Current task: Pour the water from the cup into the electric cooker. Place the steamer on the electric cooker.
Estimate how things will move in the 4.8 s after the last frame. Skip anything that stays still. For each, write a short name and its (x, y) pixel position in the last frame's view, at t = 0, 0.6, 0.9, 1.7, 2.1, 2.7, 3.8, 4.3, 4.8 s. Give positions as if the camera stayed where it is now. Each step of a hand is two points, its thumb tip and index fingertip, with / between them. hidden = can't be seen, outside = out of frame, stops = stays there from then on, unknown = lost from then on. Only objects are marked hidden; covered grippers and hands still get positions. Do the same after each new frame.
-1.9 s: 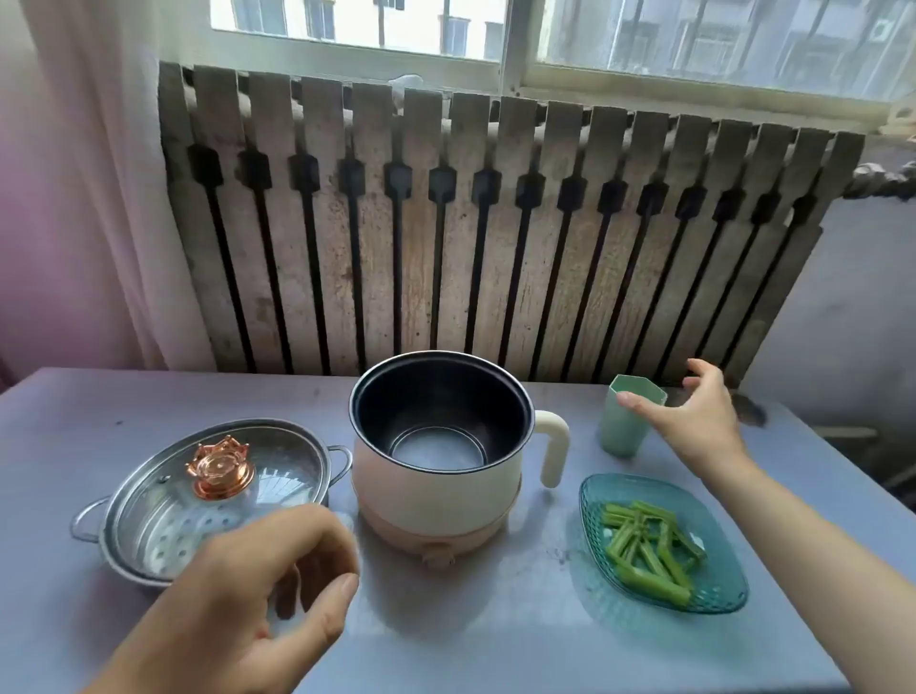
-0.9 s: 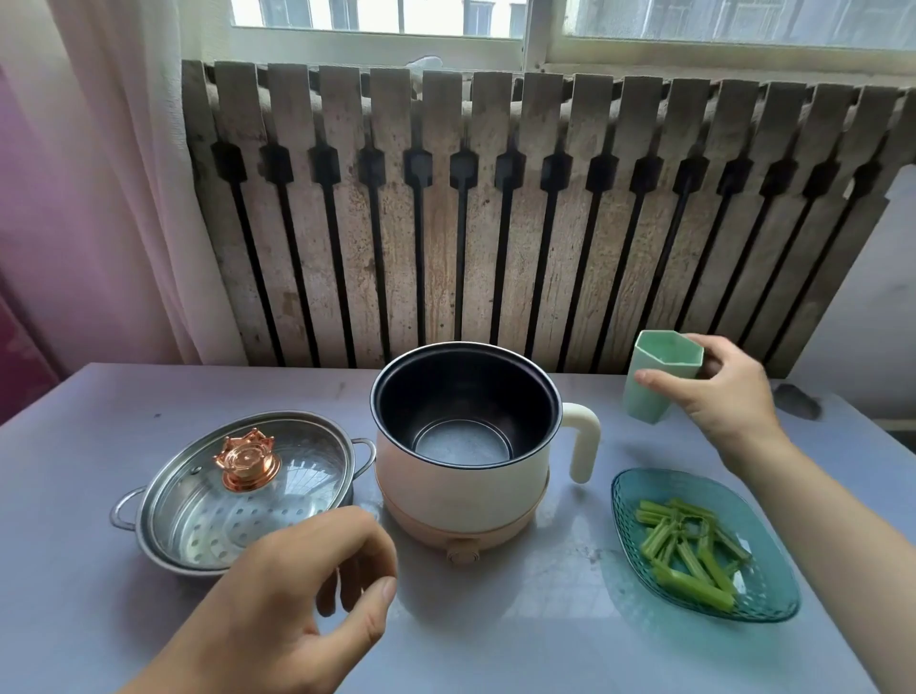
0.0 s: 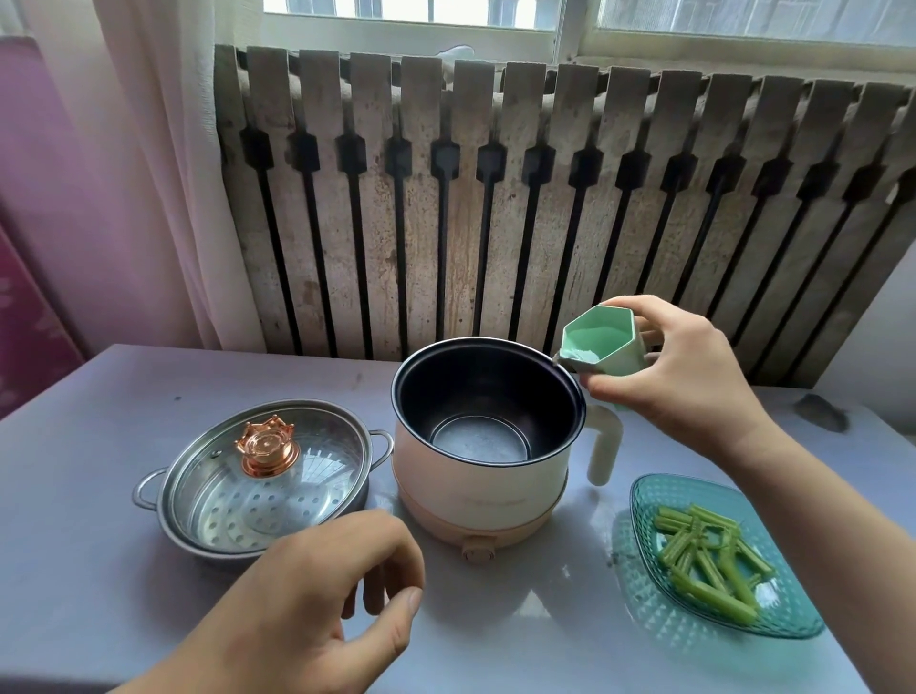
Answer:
green hexagonal cup: (604, 346) (599, 346) (603, 349) (607, 349) (606, 349) (607, 346) (731, 409) (734, 415) (726, 413)
left hand: (410, 608)/(406, 611) (411, 612)/(408, 615) (410, 612)/(409, 613) (415, 619)/(412, 621) (416, 620)/(413, 623) (418, 624)/(412, 625) (420, 629)/(417, 634) (405, 595)/(405, 604) (77, 437)/(91, 443)
right hand: (585, 383)/(592, 316) (584, 383)/(586, 307) (584, 384)/(587, 313) (587, 386)/(591, 309) (587, 387)/(591, 307) (596, 387)/(592, 306) (710, 400)/(751, 381) (701, 415)/(750, 396) (744, 257)/(585, 403)

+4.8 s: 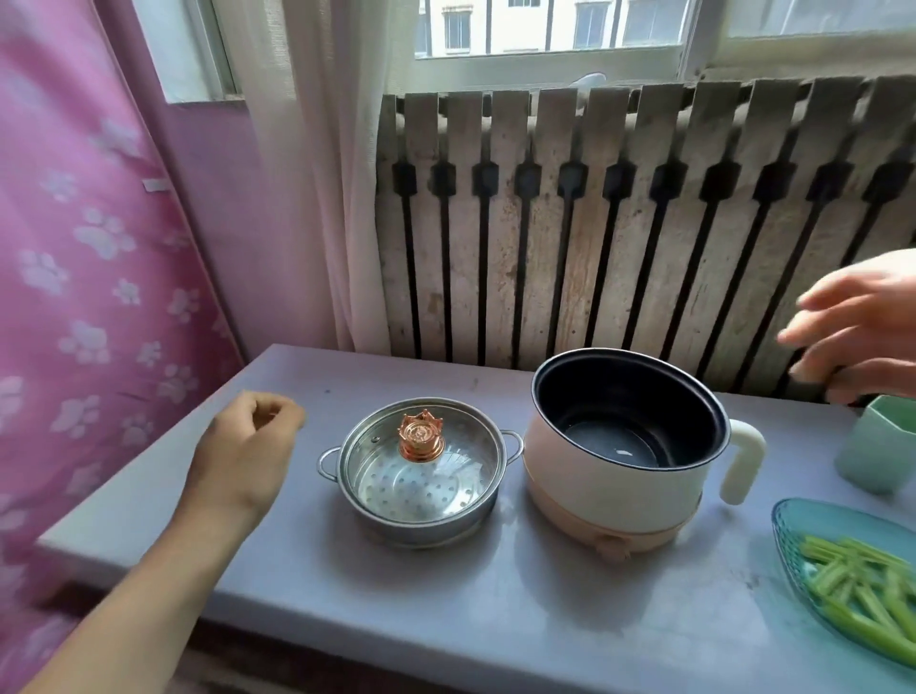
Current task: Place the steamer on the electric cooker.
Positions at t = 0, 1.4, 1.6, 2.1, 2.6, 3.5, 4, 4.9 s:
steel steamer basket: (421, 479) (382, 482) (369, 464) (575, 327) (622, 369) (627, 387) stops
glass lid with copper crown knob: (421, 458) (384, 453) (371, 438) (579, 277) (627, 337) (633, 361) stops
left hand: (296, 414)/(299, 421) (291, 438)/(299, 452) (274, 409)/(273, 436) (435, 252)/(447, 285) (549, 309)/(528, 351) (554, 333)/(522, 375) (553, 341)/(521, 373) (556, 327)/(515, 362)
right hand: outside/(763, 411) (497, 439)/(470, 472) (492, 425)/(477, 476) (717, 301)/(704, 317) (712, 327)/(727, 368) (720, 350)/(743, 390) (720, 359)/(747, 398) (724, 349)/(762, 394)

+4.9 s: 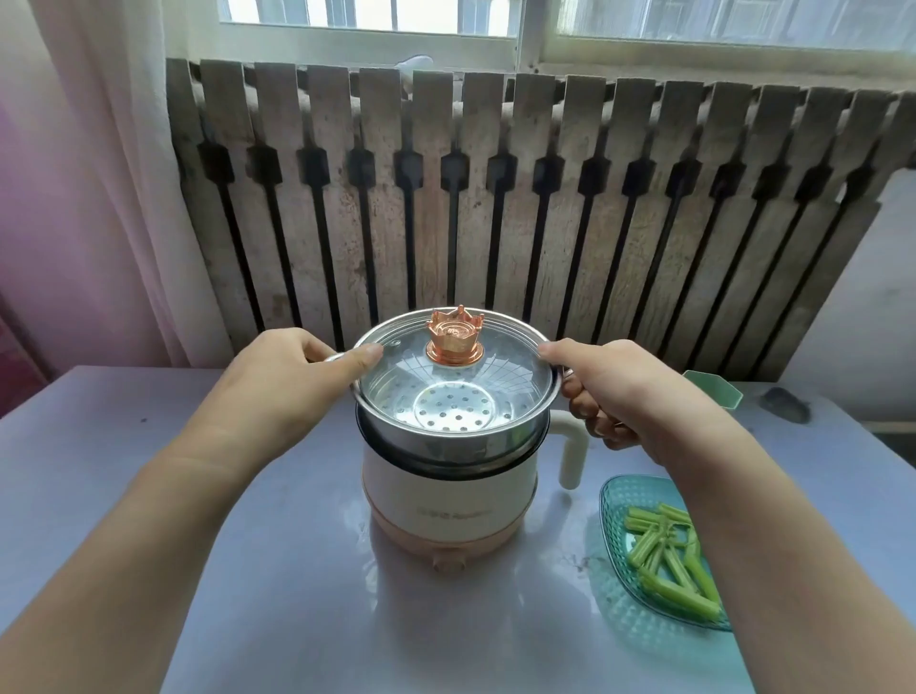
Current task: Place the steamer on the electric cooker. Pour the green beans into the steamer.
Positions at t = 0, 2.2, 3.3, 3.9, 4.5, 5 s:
glass lid with copper crown knob: (455, 366) (204, 480) hidden (232, 521) (137, 522) (137, 522)
teal dish of green beans: (663, 551) (683, 549) hidden (500, 344) (462, 369) (460, 381)
left hand: (374, 332)/(339, 372) (224, 449)/(211, 432) unknown
right hand: (540, 344)/(571, 387) (744, 540)/(743, 549) unknown

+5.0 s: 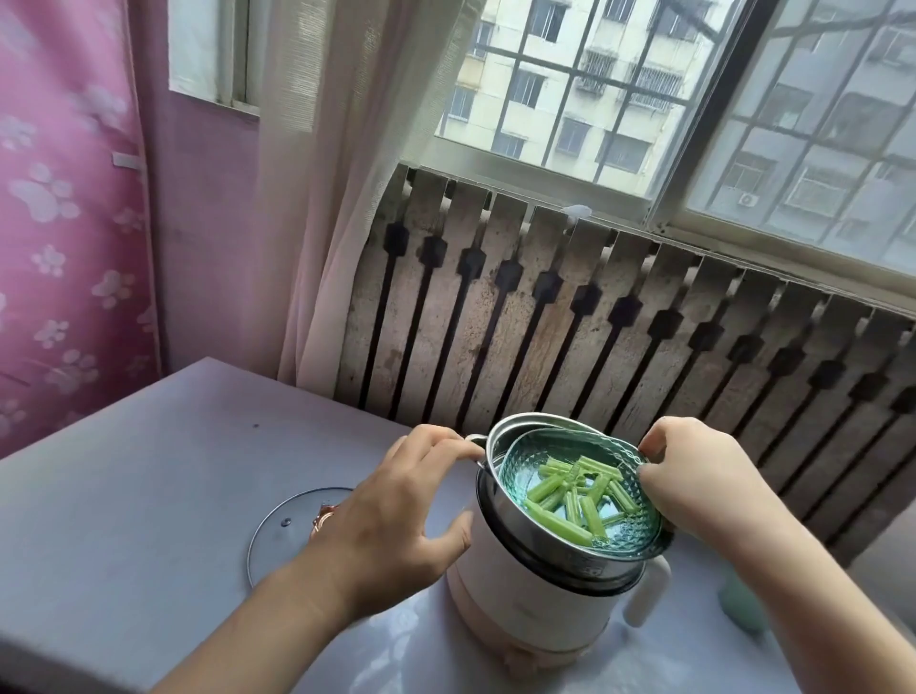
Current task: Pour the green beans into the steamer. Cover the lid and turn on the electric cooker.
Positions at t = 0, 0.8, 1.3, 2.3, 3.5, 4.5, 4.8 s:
glass lid with copper crown knob: (309, 538) (309, 538) (309, 538) (331, 553) (498, 357) (583, 481) (590, 485)
left hand: (474, 512)/(491, 449) (475, 510)/(490, 456) (474, 505)/(490, 452) (357, 509)/(339, 499) (532, 332)/(492, 302) (601, 469)/(575, 448) (617, 476)/(579, 453)
right hand: (652, 472)/(641, 462) (640, 473)/(640, 469) (631, 472)/(637, 474) (765, 467)/(729, 444) (686, 603)/(678, 585) (669, 585)/(650, 564) (667, 587)/(646, 565)

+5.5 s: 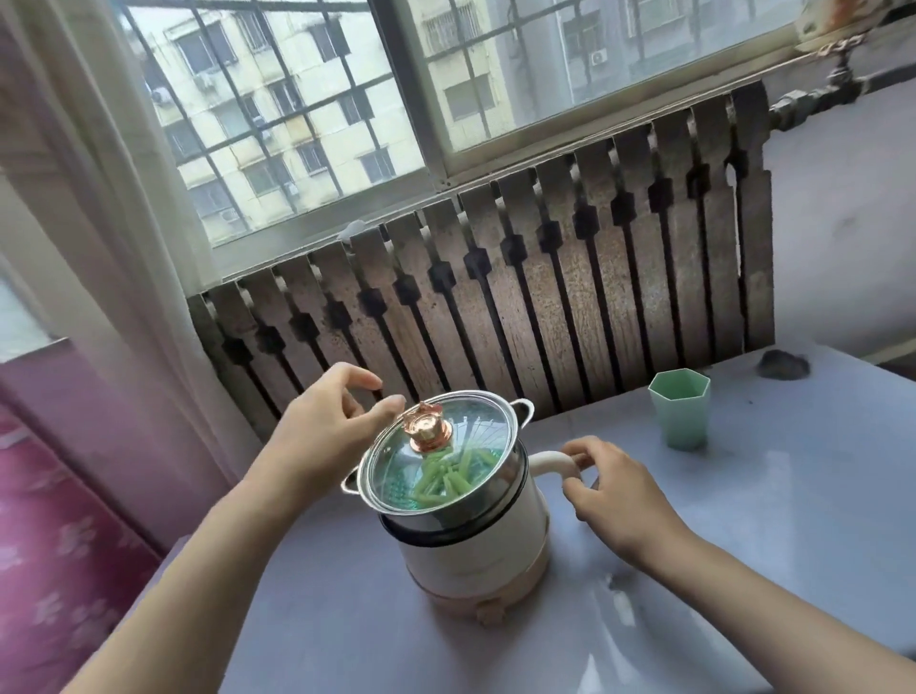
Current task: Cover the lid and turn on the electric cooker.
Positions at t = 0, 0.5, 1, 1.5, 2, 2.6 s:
left hand: (401, 396)/(383, 388) (385, 602)/(359, 557) (459, 618)/(417, 527) (439, 604)/(422, 538) (456, 599)/(425, 540) (457, 600)/(428, 544)
right hand: (567, 478)/(560, 457) (549, 551)/(559, 517) (494, 621)/(539, 581) (480, 626)/(524, 639) (469, 621)/(515, 639) (457, 611)/(503, 615)

